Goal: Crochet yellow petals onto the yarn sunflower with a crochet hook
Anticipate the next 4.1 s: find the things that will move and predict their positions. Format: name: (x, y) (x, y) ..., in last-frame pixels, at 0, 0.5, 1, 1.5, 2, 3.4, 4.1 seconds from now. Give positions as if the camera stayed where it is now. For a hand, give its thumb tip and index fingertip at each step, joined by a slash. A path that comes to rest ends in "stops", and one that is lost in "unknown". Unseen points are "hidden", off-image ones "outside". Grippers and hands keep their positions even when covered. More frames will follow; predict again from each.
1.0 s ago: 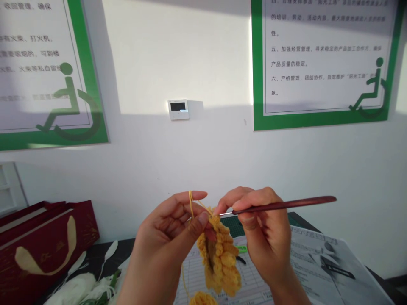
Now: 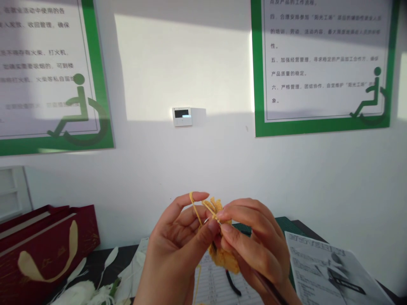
yellow crocheted sunflower: (221, 241) (214, 215) (222, 248) (225, 247) (236, 262) (220, 254) (221, 256)
crochet hook with dark red handle: (256, 271) (248, 262) (237, 199) (247, 237) (265, 203) (236, 205) (235, 201)
yellow yarn strand: (193, 203) (187, 201) (192, 203) (205, 203) (207, 209) (202, 206) (192, 199)
left hand: (219, 215)/(208, 198) (218, 209)/(197, 190) (221, 215)/(207, 200) (226, 216)/(212, 191) (225, 236)/(218, 209) (223, 219)/(202, 227) (220, 214)/(198, 183)
right hand: (225, 232)/(219, 240) (224, 226)/(218, 229) (236, 192)/(233, 215) (233, 218)/(231, 230) (256, 204)/(251, 211) (225, 201)/(226, 214) (236, 193)/(232, 205)

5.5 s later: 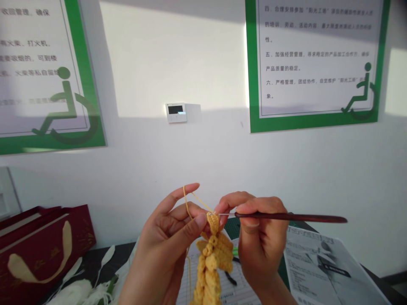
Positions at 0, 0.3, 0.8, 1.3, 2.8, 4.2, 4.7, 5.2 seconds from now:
yellow crocheted sunflower: (213, 256) (213, 259) (215, 250) (213, 259) (199, 260) (221, 247) (234, 246) (235, 246)
crochet hook with dark red handle: (280, 216) (269, 205) (248, 198) (230, 192) (227, 199) (231, 212) (242, 209) (241, 210)
yellow yarn strand: (186, 197) (185, 197) (185, 195) (182, 194) (176, 199) hidden hidden (134, 255)
left hand: (210, 212)/(195, 185) (208, 206)/(194, 184) (217, 216)/(194, 183) (211, 210)/(191, 186) (205, 218)/(186, 187) unknown
right hand: (248, 210)/(244, 214) (247, 206)/(243, 210) (226, 201)/(219, 204) (208, 205)/(210, 208) (205, 202)/(209, 212) (207, 212)/(204, 218) (218, 208)/(214, 216) (219, 207)/(214, 219)

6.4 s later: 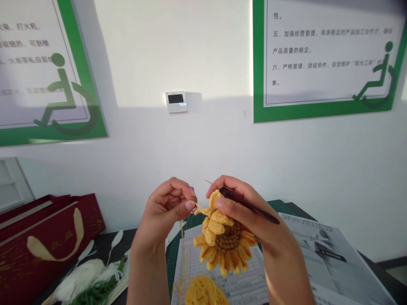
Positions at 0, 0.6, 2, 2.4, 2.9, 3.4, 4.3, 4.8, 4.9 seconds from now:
yellow crocheted sunflower: (225, 236) (220, 235) (225, 228) (213, 223) (207, 224) (207, 225) (207, 228) (206, 226) (208, 230)
crochet hook with dark red handle: (243, 202) (240, 203) (247, 197) (281, 199) (249, 178) (248, 179) (249, 180) (250, 179) (244, 177)
yellow yarn strand: (184, 212) (171, 194) (185, 179) (173, 180) (170, 180) stops
left hand: (197, 205)/(192, 200) (174, 194)/(173, 220) (213, 201)/(194, 163) (205, 194)/(181, 163) (204, 204)/(177, 161) (203, 195)/(178, 162) (204, 196)/(181, 164) (201, 196)/(179, 166) (200, 194)/(179, 167)
right hand: (215, 203)/(212, 201) (210, 204)/(209, 201) (217, 191)/(214, 192) (260, 175)/(237, 170) (240, 173)/(233, 192) (239, 174)/(231, 195) (242, 176)/(233, 197) (238, 176)/(228, 189) (236, 173)/(223, 186)

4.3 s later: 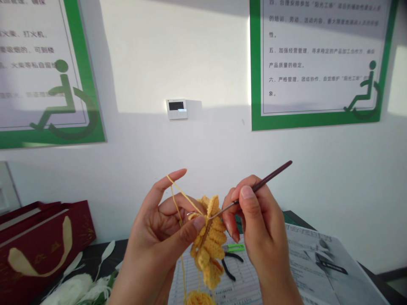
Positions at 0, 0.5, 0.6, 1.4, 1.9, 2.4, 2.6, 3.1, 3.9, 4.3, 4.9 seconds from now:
yellow crocheted sunflower: (209, 240) (208, 237) (210, 242) (202, 238) (195, 233) (194, 233) (193, 233) (188, 231) (188, 227) (198, 242) (201, 256)
crochet hook with dark red handle: (251, 190) (252, 188) (246, 186) (247, 195) (253, 198) (253, 200) (255, 203) (242, 201) (225, 200) (227, 197) (217, 198)
yellow yarn strand: (173, 188) (170, 188) (170, 188) (171, 188) (166, 190) (165, 190) (165, 190) (159, 188) (142, 189) (147, 189) (138, 193)
left hand: (206, 205)/(182, 172) (203, 205)/(180, 173) (202, 204)/(180, 175) (206, 215)/(180, 175) (201, 216)/(175, 177) (200, 216)/(174, 177) (200, 216)/(174, 177) (192, 205)/(167, 173) (187, 204)/(136, 172) (194, 205)/(144, 168) (109, 184)/(126, 172)
right hand: (244, 185)/(236, 207) (240, 185)/(230, 198) (238, 182)/(225, 195) (227, 190)/(214, 193) (241, 190)/(229, 208) (235, 194)/(224, 213) (233, 197)/(223, 215) (213, 203)/(215, 210) (206, 197)/(210, 202) (215, 199)/(208, 203) (209, 203)/(205, 209)

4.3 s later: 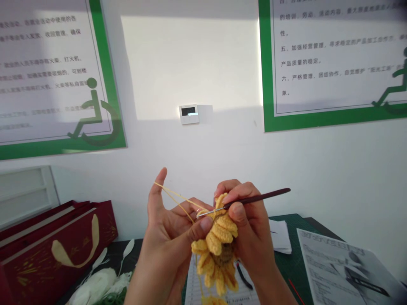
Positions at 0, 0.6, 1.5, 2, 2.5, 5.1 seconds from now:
yellow crocheted sunflower: (218, 244) (223, 258) (223, 246) (223, 253) (221, 257) (222, 246)
crochet hook with dark red handle: (245, 201) (235, 201) (246, 197) (253, 202) (248, 204) (288, 262)
yellow yarn strand: (168, 191) (161, 194) (183, 185) (186, 188) (176, 188) hidden
left hand: (213, 208)/(164, 171) (137, 186)/(150, 175) (218, 213)/(182, 170) (218, 217)/(189, 174) (217, 213)/(179, 173) unknown
right hand: (233, 202)/(226, 206) (228, 206)/(223, 211) (233, 204)/(229, 208) (249, 207)/(242, 209) (244, 207)/(237, 209) (251, 237)/(241, 242)

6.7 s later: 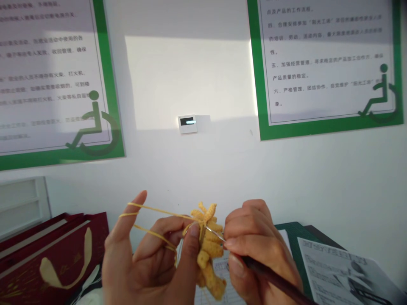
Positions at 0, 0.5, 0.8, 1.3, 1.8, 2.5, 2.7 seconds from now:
crochet hook with dark red handle: (262, 270) (296, 257) (294, 270) (286, 271) (267, 273) (252, 274) (283, 266)
yellow yarn strand: (149, 208) (156, 204) (156, 203) (156, 203) (157, 203) (163, 202) (166, 202)
left hand: (201, 218)/(146, 191) (204, 223)/(152, 189) (204, 223)/(153, 189) (206, 225)/(155, 188) (205, 223)/(155, 188) (206, 223)/(164, 193) (204, 223)/(166, 192)
right hand: (230, 246)/(227, 254) (241, 239)/(235, 243) (235, 243)/(230, 244) (236, 246)/(230, 247) (231, 247)/(225, 251) (232, 240)/(222, 250) (235, 237)/(230, 242)

